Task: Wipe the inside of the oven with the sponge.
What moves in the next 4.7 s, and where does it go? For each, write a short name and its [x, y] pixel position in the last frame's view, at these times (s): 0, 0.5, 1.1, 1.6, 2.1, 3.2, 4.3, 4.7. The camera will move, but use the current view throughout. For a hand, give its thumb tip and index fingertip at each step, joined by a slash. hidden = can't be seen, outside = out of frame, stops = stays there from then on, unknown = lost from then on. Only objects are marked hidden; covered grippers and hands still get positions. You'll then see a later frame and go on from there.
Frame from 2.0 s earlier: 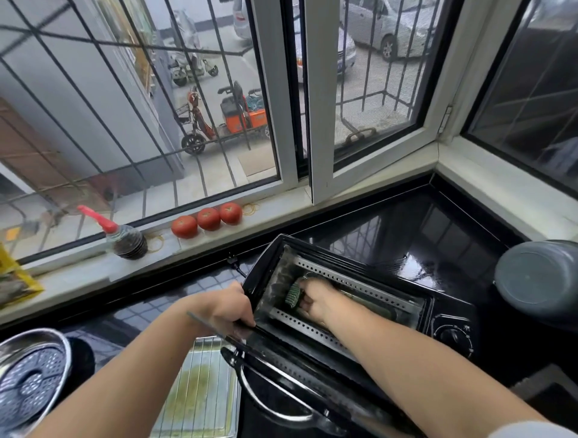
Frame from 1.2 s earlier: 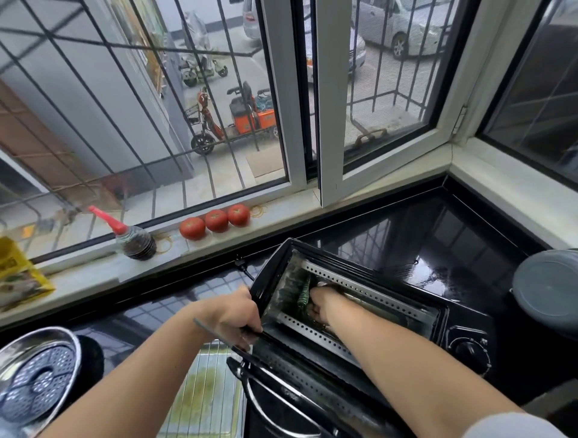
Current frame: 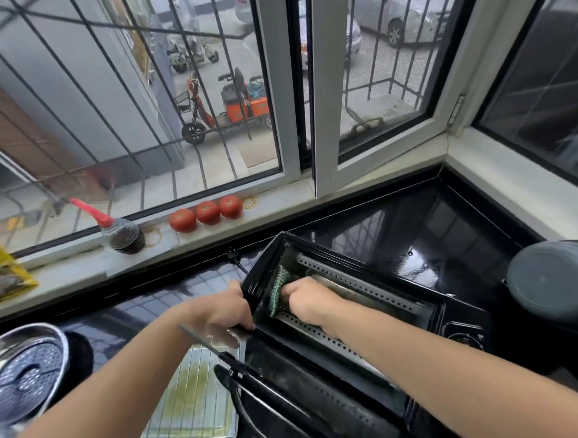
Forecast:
green striped sponge cloth: [278, 289] [286, 292] [291, 288] [283, 294] [273, 300] [306, 275] [302, 282] [300, 285]
left hand: [246, 326]/[250, 303] [244, 326]/[251, 308] [246, 327]/[250, 305] [249, 329]/[257, 297] [245, 327]/[251, 308] [248, 328]/[253, 301] [257, 336]/[260, 303] [249, 328]/[249, 299]
right hand: [302, 301]/[283, 295] [286, 306]/[286, 298] [284, 310]/[289, 299] [286, 307]/[285, 300] [276, 314]/[277, 315] [293, 292]/[298, 266] [346, 307]/[350, 304] [298, 290]/[297, 278]

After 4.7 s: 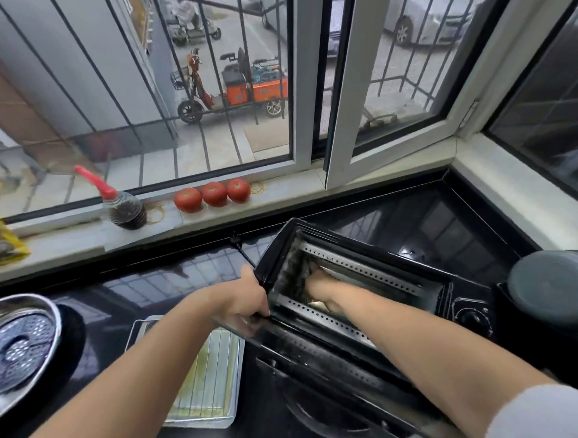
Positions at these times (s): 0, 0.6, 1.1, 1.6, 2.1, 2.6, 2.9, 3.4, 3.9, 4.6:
green striped sponge cloth: [306, 274] [298, 278] [292, 280] [269, 326] [268, 328] [375, 327] [389, 320] [381, 336] [386, 341] [345, 282]
black toaster oven with glass door: [366, 301] [365, 309] [363, 318] [360, 315] [355, 319] [349, 336] [352, 343] [347, 358] [342, 365] [324, 340]
left hand: [259, 312]/[260, 284] [259, 321]/[257, 296] [254, 332]/[252, 303] [252, 332]/[247, 304] [251, 324]/[246, 296] [264, 316]/[260, 328] [251, 350]/[252, 306] [246, 390]/[283, 382] [250, 348]/[295, 360] [253, 330]/[282, 322]
right hand: [304, 278]/[303, 266] [298, 283]/[295, 283] [287, 287]/[286, 279] [289, 343]/[264, 334] [288, 349]/[270, 337] [393, 352]/[380, 341] [406, 346]/[397, 339] [397, 346]/[387, 327] [393, 342]/[390, 339] [358, 317]/[351, 285]

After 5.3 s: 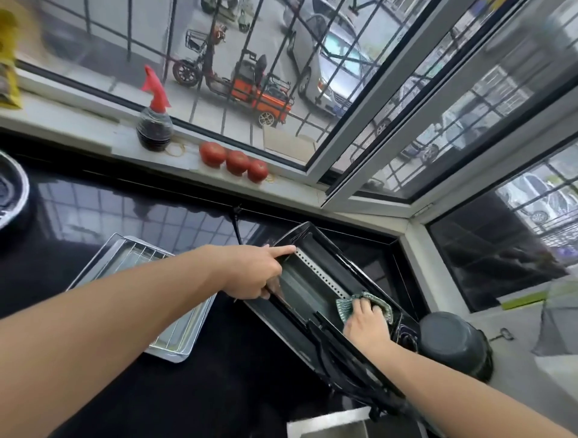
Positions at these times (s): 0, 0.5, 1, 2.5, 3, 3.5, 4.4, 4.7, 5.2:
green striped sponge cloth: [359, 305] [350, 300] [306, 263] [364, 305] [358, 293] [315, 250] [362, 298] [356, 291] [348, 290]
black toaster oven with glass door: [331, 309] [332, 306] [332, 302] [338, 307] [338, 307] [337, 304] [339, 308] [339, 306] [345, 309]
left hand: [268, 288]/[282, 292] [271, 288]/[282, 292] [273, 291]/[284, 294] [273, 294]/[284, 297] [275, 295]/[285, 299] [275, 296]/[282, 298] [275, 294]/[281, 297] [278, 297]/[280, 302] [277, 299]/[283, 303]
right hand: [349, 325]/[368, 330] [349, 317]/[352, 299] [326, 299]/[314, 271] [380, 304]/[404, 279] [372, 299]/[391, 287] [326, 255]/[341, 241] [378, 307]/[399, 276] [398, 328]/[386, 297] [334, 315]/[356, 293]

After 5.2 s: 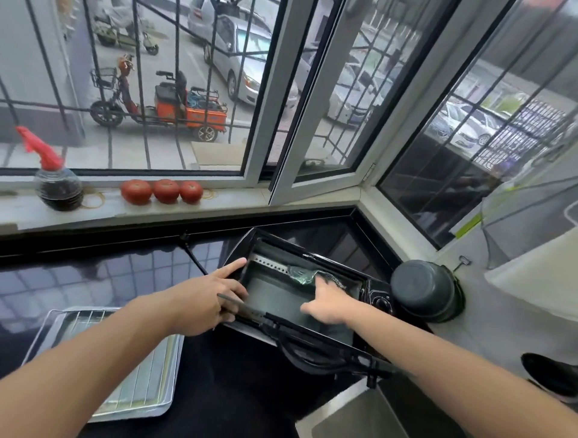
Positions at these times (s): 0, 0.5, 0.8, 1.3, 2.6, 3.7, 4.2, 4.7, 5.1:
green striped sponge cloth: [309, 276] [269, 256] [318, 279] [266, 256] [302, 296] [288, 287] [302, 289] [318, 287] [319, 286]
black toaster oven with glass door: [305, 296] [306, 298] [309, 298] [306, 301] [307, 301] [314, 306] [314, 299] [317, 290] [318, 291]
left hand: [236, 313]/[245, 314] [232, 312]/[254, 311] [235, 311]/[256, 310] [234, 312]/[256, 311] [236, 323]/[253, 312] [216, 307]/[263, 320] [223, 304]/[271, 316] [235, 299]/[275, 312] [240, 303]/[275, 315]
right hand: [301, 305]/[319, 275] [265, 283]/[271, 249] [320, 301]/[333, 283] [271, 288]/[272, 246] [286, 303]/[287, 310] [311, 291]/[301, 278] [316, 273]/[313, 278] [316, 258]/[324, 267] [327, 277]/[321, 276]

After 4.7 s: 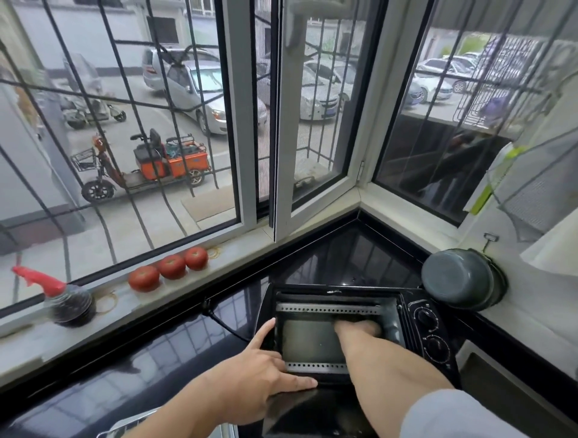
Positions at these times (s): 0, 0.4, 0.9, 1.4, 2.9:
green striped sponge cloth: [352, 319] [353, 317] [325, 317] [299, 313] [333, 308]
black toaster oven with glass door: [354, 338] [355, 337] [353, 333] [353, 339] [346, 328]
left hand: [273, 381]/[319, 374] [281, 382]/[320, 377] [279, 380]/[320, 374] [281, 388]/[312, 382] [289, 376]/[313, 369]
right hand: [340, 290]/[351, 294] [357, 304]/[351, 307] [346, 309]/[335, 304] [317, 304]/[305, 297] [347, 306]/[332, 294]

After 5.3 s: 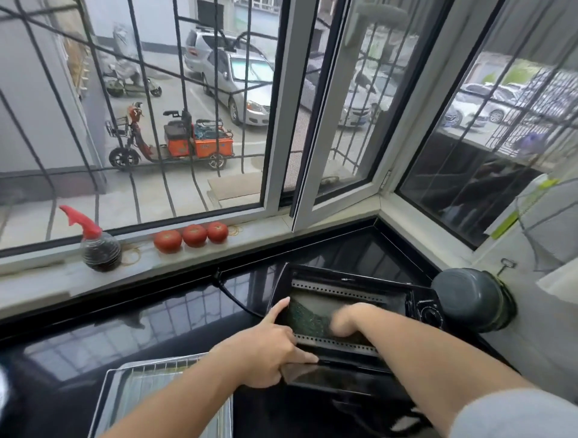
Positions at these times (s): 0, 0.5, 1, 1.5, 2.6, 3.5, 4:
green striped sponge cloth: [310, 321] [305, 339] [322, 321] [303, 330] [364, 336] [344, 322] [345, 326]
black toaster oven with glass door: [352, 321] [352, 323] [357, 320] [355, 318] [327, 331] [313, 319] [316, 322]
left hand: [287, 360]/[314, 356] [282, 362]/[318, 356] [279, 370]/[319, 357] [280, 372]/[317, 357] [285, 366]/[297, 371] [281, 360]/[290, 371] [284, 364]/[290, 375]
right hand: [333, 329]/[338, 333] [342, 336]/[323, 339] [332, 329]/[328, 330] [308, 340]/[304, 341] [385, 343]/[379, 328] [343, 348]/[347, 334] [351, 342]/[355, 343]

